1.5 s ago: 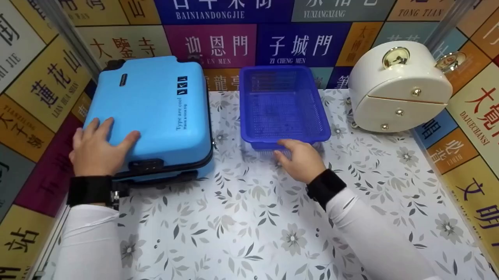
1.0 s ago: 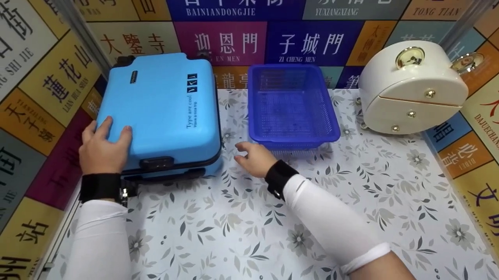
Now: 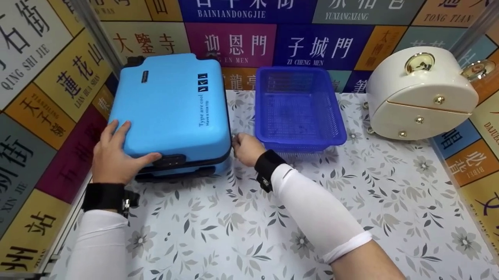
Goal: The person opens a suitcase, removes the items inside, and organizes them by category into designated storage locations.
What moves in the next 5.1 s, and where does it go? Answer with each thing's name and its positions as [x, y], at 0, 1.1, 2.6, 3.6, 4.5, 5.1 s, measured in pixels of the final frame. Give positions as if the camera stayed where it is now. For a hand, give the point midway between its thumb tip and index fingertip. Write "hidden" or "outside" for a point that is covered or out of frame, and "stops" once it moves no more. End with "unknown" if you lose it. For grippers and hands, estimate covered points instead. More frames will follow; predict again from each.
light blue wheeled suitcase: [172, 113] [177, 112] [180, 114] [181, 113] [187, 114] [187, 114]
left hand: [150, 135] [166, 136] [181, 140] [188, 139] [202, 136] [206, 133]
right hand: [238, 142] [244, 152] [249, 146] [231, 158] [246, 145] [233, 160]

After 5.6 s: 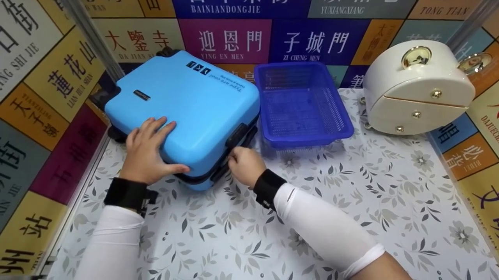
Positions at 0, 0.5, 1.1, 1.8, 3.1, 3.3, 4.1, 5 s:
left hand: [188, 143] [208, 136] [206, 129] [208, 130] [216, 129] [217, 127] [169, 118] [176, 124]
right hand: [234, 155] [245, 151] [251, 147] [255, 151] [264, 147] [264, 151] [260, 154] [263, 143]

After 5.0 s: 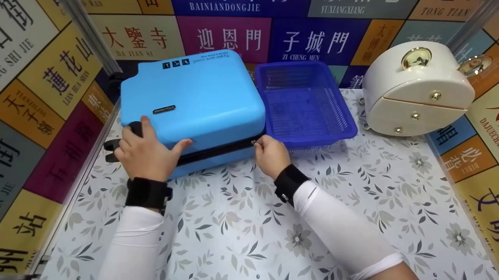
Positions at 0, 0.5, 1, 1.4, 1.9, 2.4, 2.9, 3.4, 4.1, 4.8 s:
left hand: [173, 123] [172, 125] [172, 129] [175, 128] [180, 130] [187, 132] [192, 135] [196, 134] [181, 134] [182, 133]
right hand: [261, 143] [260, 140] [261, 134] [261, 136] [254, 138] [252, 138] [246, 138] [245, 137] [239, 141] [239, 140]

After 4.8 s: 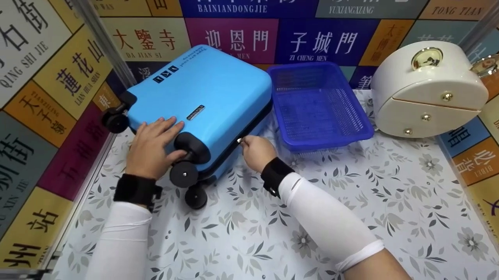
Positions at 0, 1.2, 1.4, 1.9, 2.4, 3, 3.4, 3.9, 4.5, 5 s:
left hand: [190, 133] [217, 130] [216, 130] [218, 130] [224, 126] [203, 122] [175, 119] [177, 120] [180, 120] [181, 121]
right hand: [245, 140] [251, 143] [251, 143] [253, 142] [254, 146] [256, 144] stops

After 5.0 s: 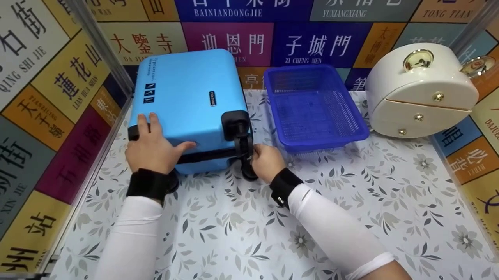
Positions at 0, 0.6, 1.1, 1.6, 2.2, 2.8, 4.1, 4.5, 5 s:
left hand: [179, 124] [181, 124] [183, 125] [185, 126] [186, 128] [177, 133] [202, 136] [213, 141] [213, 144]
right hand: [256, 147] [254, 152] [252, 151] [253, 147] [247, 145] [253, 139] stops

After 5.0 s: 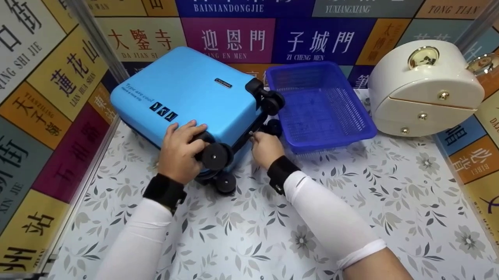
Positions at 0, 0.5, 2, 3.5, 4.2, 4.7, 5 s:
light blue wheeled suitcase: [188, 106] [188, 105] [189, 105] [185, 109] [182, 114] [185, 112] [186, 111]
left hand: [213, 143] [219, 138] [215, 129] [209, 126] [213, 127] [222, 119] [225, 116]
right hand: [256, 135] [258, 134] [255, 149] [263, 148] [266, 147] [257, 148] [256, 147]

